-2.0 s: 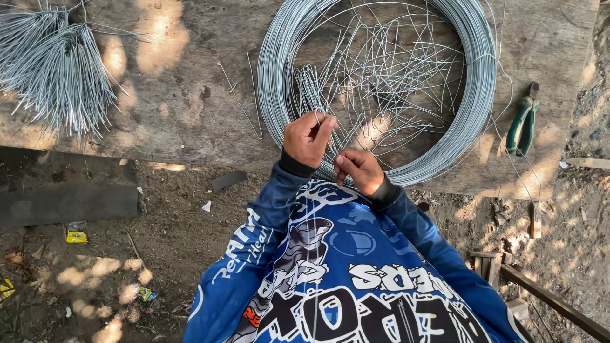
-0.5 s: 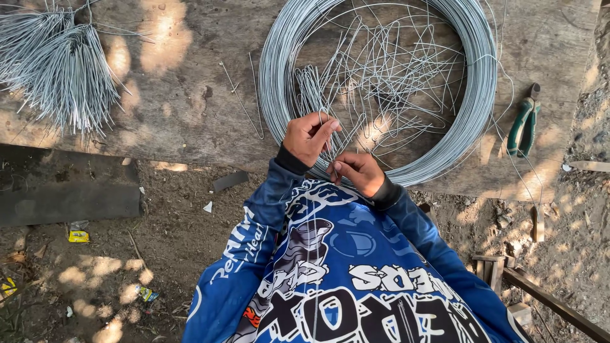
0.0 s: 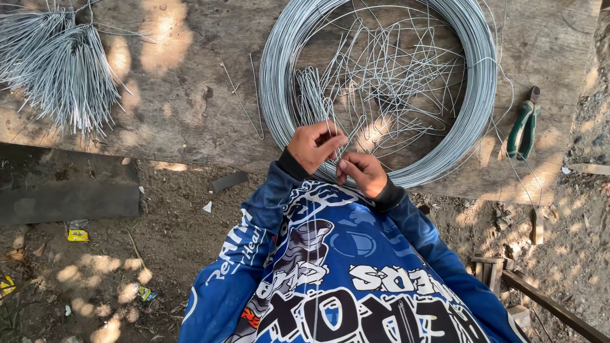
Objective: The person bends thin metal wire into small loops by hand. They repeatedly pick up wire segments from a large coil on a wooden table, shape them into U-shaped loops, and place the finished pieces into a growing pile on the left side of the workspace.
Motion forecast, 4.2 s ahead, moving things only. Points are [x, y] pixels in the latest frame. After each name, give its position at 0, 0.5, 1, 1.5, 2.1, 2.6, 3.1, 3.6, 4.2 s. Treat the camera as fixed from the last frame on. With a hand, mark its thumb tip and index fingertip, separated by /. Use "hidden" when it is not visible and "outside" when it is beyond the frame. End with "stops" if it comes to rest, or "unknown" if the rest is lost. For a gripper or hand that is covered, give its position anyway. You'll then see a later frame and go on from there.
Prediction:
left hand: [342, 139]/[341, 139] [349, 149]/[348, 146] [349, 146]/[346, 146] [349, 144]/[347, 144] [348, 146]/[348, 142] [332, 130]/[338, 123] [338, 139]/[341, 136] [338, 144]/[339, 147] [343, 134]/[343, 137]
right hand: [339, 163]/[338, 175] [344, 166]/[346, 183] [345, 160]/[348, 179] [361, 155]/[340, 158] [347, 154]/[345, 172] [346, 156]/[337, 165] [340, 169]/[336, 171] [340, 169]/[340, 181] [344, 166]/[339, 175]

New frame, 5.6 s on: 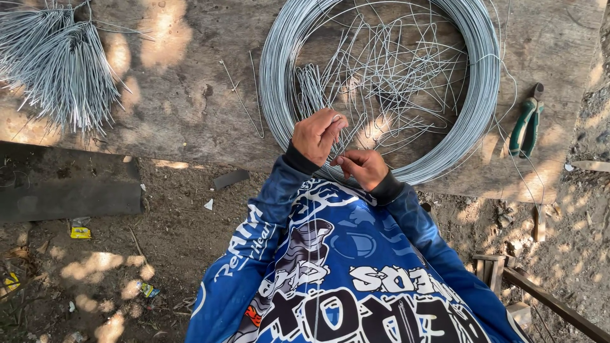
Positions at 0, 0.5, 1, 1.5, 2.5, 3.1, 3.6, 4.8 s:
thin metal wire segment: [338, 139] [335, 136] [314, 113] hidden hidden hidden hidden hidden
thin metal wire segment: hidden hidden hidden hidden [380, 152] [347, 145] [352, 148] [344, 137]
left hand: [342, 120]/[344, 128] [335, 114]/[336, 123] [306, 94]/[314, 96] [306, 91]/[294, 72] [383, 175]/[378, 164] [349, 130]/[348, 128] [351, 131]/[372, 137] [337, 119]/[359, 124]
right hand: [337, 159]/[338, 170] [337, 160]/[337, 171] [353, 151]/[344, 150] [379, 138]/[375, 134] [378, 127]/[375, 136] [346, 150]/[350, 131] [353, 151]/[355, 143] [347, 143]/[347, 136]

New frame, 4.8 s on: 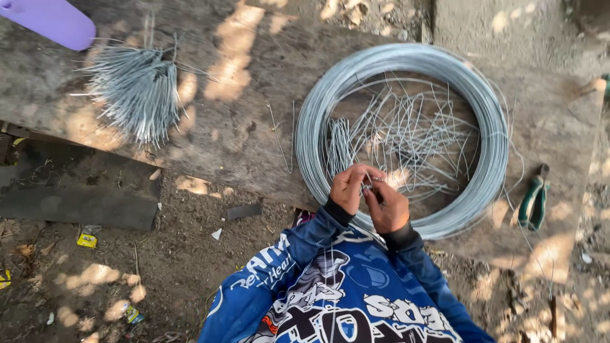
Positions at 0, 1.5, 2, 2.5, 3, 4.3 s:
thin metal wire segment: [366, 184] [354, 198] [354, 192] [356, 189] [360, 187] [368, 185]
left hand: [365, 166]/[381, 174] [353, 158]/[357, 183] [348, 149]/[353, 176] [355, 144]/[356, 172] [352, 139]/[356, 167] [369, 153]/[365, 178]
right hand: [366, 191]/[367, 185] [354, 219]/[344, 221] [355, 218]/[347, 221] [350, 218]/[349, 230] [356, 214]/[350, 223] [363, 230]/[360, 238]

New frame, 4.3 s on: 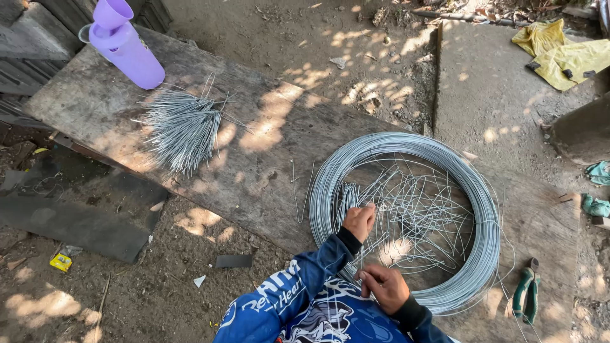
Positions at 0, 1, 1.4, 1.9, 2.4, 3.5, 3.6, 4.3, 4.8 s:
left hand: [374, 205]/[367, 226] [336, 194]/[330, 180] [334, 200]/[331, 180] [331, 196]/[331, 177] [333, 196]/[332, 179] [365, 215]/[359, 209] [366, 211]/[359, 207] [372, 191]/[371, 176] [374, 196]/[373, 170]
right hand: [362, 272]/[357, 281] [381, 252]/[372, 255] [371, 227]/[365, 229] [366, 253]/[365, 248] [364, 254]/[365, 254] [389, 242]/[389, 242] [385, 240]/[386, 241] [374, 246]/[370, 246] [369, 238]/[366, 239]

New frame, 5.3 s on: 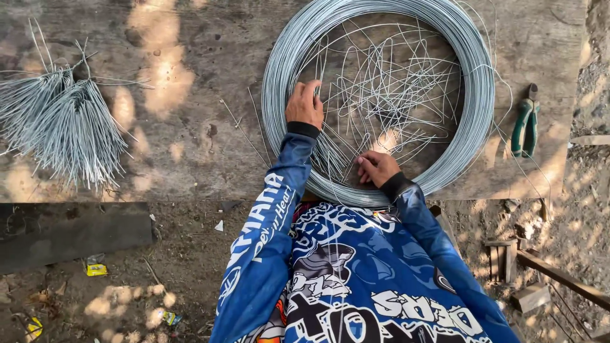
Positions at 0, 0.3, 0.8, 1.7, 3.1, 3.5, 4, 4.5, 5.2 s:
thin metal wire segment: hidden hidden hidden [329, 82] [313, 99] [315, 104] [328, 135] [334, 155] [342, 150]
left hand: [317, 99]/[321, 85] [322, 107]/[332, 95] [336, 107]/[333, 99] [338, 108]/[334, 108] [309, 104]/[306, 103] [310, 107]/[307, 105] [332, 122]/[330, 121] [350, 137]/[350, 126] [352, 130]/[358, 134]
right hand: [361, 160]/[355, 161] [362, 161]/[357, 162] [364, 159]/[358, 160] [364, 158]/[358, 159] [364, 159]/[359, 160] [363, 159]/[358, 161] [367, 152]/[361, 154] [343, 155]/[342, 162] [351, 158]/[361, 174]

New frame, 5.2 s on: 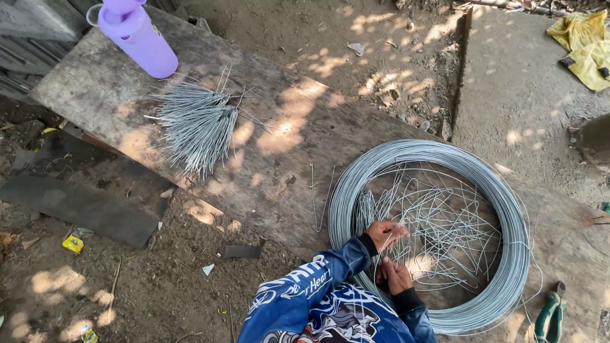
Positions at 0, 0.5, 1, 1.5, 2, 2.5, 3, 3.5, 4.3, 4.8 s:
left hand: [405, 230]/[406, 237] [404, 228]/[402, 239] [405, 233]/[402, 232] [402, 231]/[398, 234] [391, 215]/[384, 229] [391, 215]/[380, 229] [385, 211]/[380, 228] [383, 213]/[376, 226] [386, 214]/[379, 228] [400, 227]/[391, 240]
right hand: [385, 258]/[387, 276] [387, 260]/[386, 265] [388, 256]/[391, 252] [385, 254]/[387, 254] [379, 255]/[379, 251] [378, 256]/[379, 259] [379, 256]/[382, 262] [371, 258]/[378, 262] [375, 260]/[380, 270] [383, 264]/[390, 274]

